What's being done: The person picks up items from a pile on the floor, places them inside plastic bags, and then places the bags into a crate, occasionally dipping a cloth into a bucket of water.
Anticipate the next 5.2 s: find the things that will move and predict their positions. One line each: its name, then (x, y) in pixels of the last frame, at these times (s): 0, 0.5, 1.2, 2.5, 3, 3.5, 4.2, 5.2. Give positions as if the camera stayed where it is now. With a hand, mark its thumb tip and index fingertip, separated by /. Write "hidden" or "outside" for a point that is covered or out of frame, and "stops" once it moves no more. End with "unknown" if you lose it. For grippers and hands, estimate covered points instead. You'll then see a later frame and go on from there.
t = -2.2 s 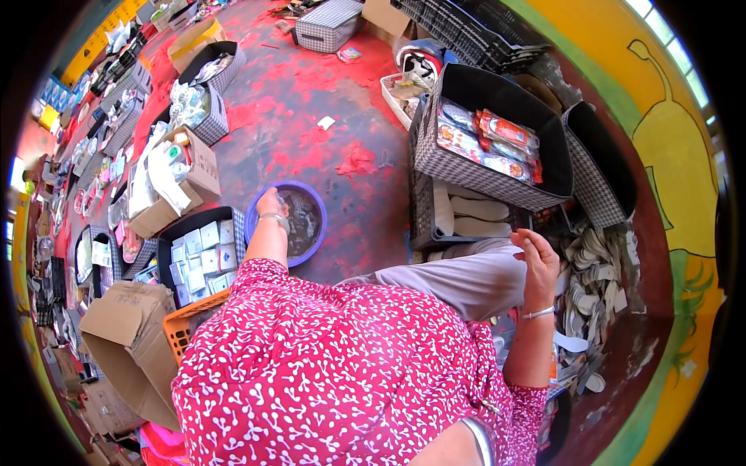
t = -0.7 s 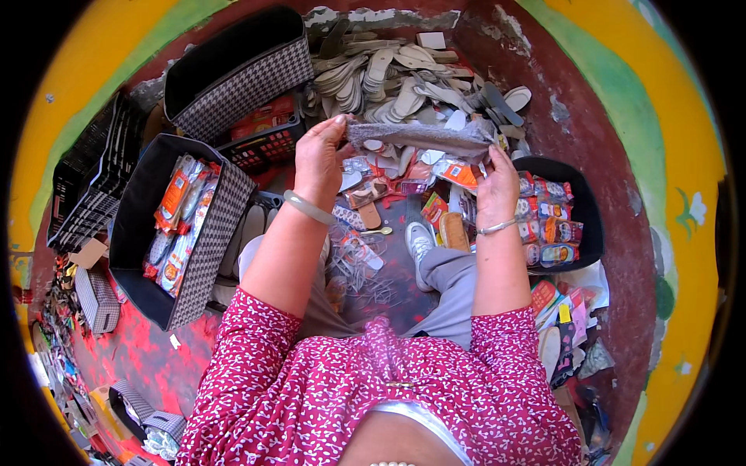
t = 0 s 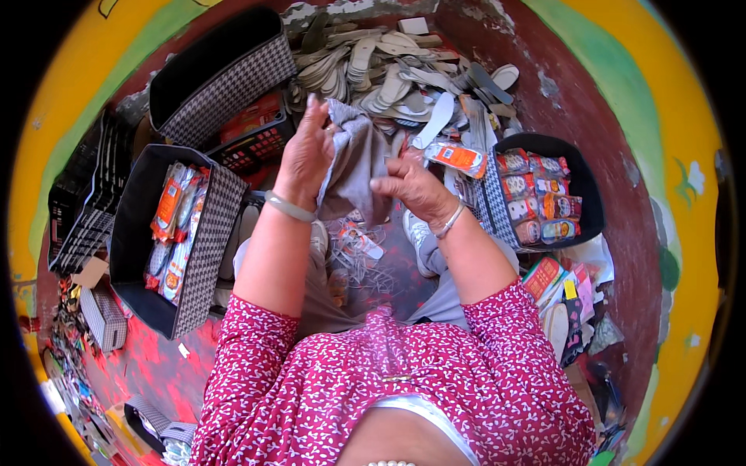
grey cloth: (353, 163) (398, 146) (448, 137) (558, 167) (526, 149) (371, 121) (424, 140) (445, 157)
orange-labelled pack of patterned insoles: (452, 157) hidden hidden (461, 149) (410, 112) (395, 87) hidden (382, 171)
left hand: (316, 101)/(346, 106) (348, 129)/(341, 107) (436, 191)/(444, 177) (449, 159)/(449, 148) (388, 98)/(410, 91) (368, 117)/(397, 108) (433, 185)/(439, 151) (386, 171)/(400, 148)
right hand: (376, 180)/(368, 180) (451, 120)/(445, 124) (474, 123)/(456, 109) (581, 174)/(574, 147) (551, 136)/(537, 104) (377, 146)/(389, 107) (450, 104)/(441, 124) (418, 129)/(414, 113)

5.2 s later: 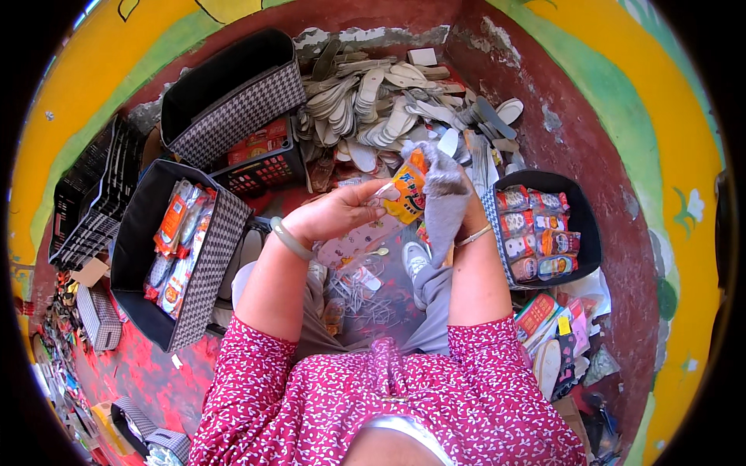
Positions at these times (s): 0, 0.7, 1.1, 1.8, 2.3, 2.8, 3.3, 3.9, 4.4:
grey cloth: (444, 198) (477, 171) (455, 162) (383, 169) (357, 215) (374, 191) (391, 184) (425, 157) (381, 159)
orange-labelled pack of patterned insoles: (382, 210) (384, 197) (375, 169) (363, 155) (317, 142) (328, 137) (333, 137) (334, 152) (363, 208)
left hand: (386, 211)/(401, 187) (381, 200)/(392, 180) (366, 166)/(374, 146) (359, 149)/(364, 140) (310, 133)/(312, 123) (322, 138)/(322, 125) (299, 129)/(311, 123) (301, 131)/(337, 114) (347, 151)/(374, 139)
right hand: (419, 170)/(416, 153) (512, 143)/(495, 136) (501, 151)/(461, 131) (366, 171)/(364, 149) (341, 206)/(334, 186) (356, 190)/(358, 159) (369, 196)/(371, 180) (408, 180)/(409, 142) (356, 187)/(365, 141)

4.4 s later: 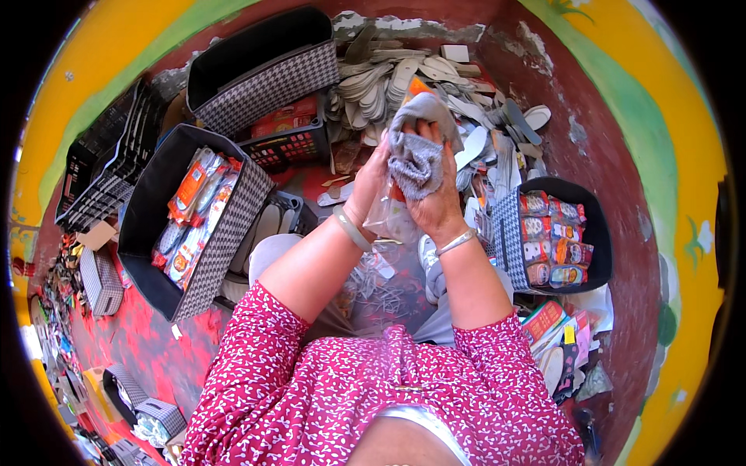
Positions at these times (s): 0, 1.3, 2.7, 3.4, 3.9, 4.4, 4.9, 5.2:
grey cloth: (420, 146) (477, 150) (428, 168) (409, 186) (415, 183) (414, 179) (450, 151) (468, 148)
orange-labelled pack of patterned insoles: (396, 192) (396, 172) (387, 140) (367, 123) (374, 119) (364, 119) (341, 109) (381, 120)
left hand: (386, 134)/(414, 125) (379, 137)/(401, 120) (380, 116)/(397, 114) (355, 113)/(368, 103) (386, 124)/(398, 122) (373, 122)/(387, 118) (347, 107)/(357, 100) (397, 129)/(409, 126)
right hand: (391, 170)/(405, 126) (459, 164)/(464, 134) (412, 174)/(408, 155) (423, 152)/(414, 143) (425, 154)/(419, 145) (411, 163)/(412, 147) (496, 142)/(459, 124) (449, 148)/(460, 134)

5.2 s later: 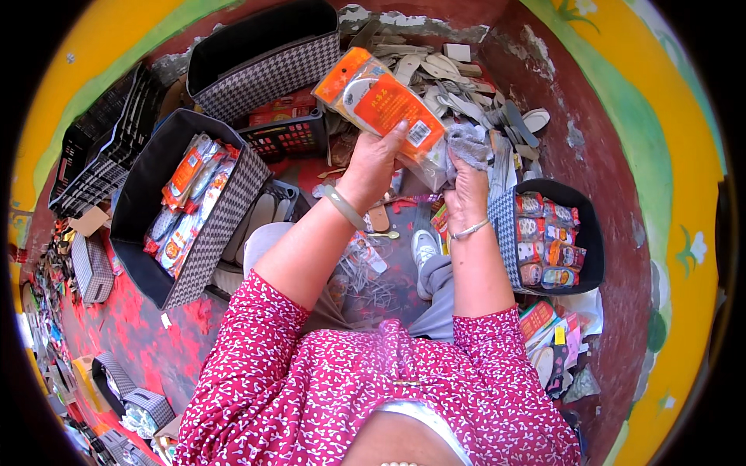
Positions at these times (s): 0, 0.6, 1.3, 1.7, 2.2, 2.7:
grey cloth: (469, 146) (468, 142) (453, 155) (481, 147) (514, 168) (517, 148)
orange-labelled pack of patterned insoles: (385, 113) (377, 109) (425, 169) (434, 201) (458, 155) (411, 150)
left hand: (400, 122)/(411, 120) (386, 116)/(395, 112) (426, 179)/(433, 176) (428, 211)/(420, 217) (396, 130)/(425, 129) (392, 137)/(400, 125)
right hand: (450, 145)/(461, 131) (471, 148)/(464, 129) (439, 162)/(441, 142) (466, 146)/(477, 135) (510, 153)/(507, 146) (527, 145)/(525, 133)

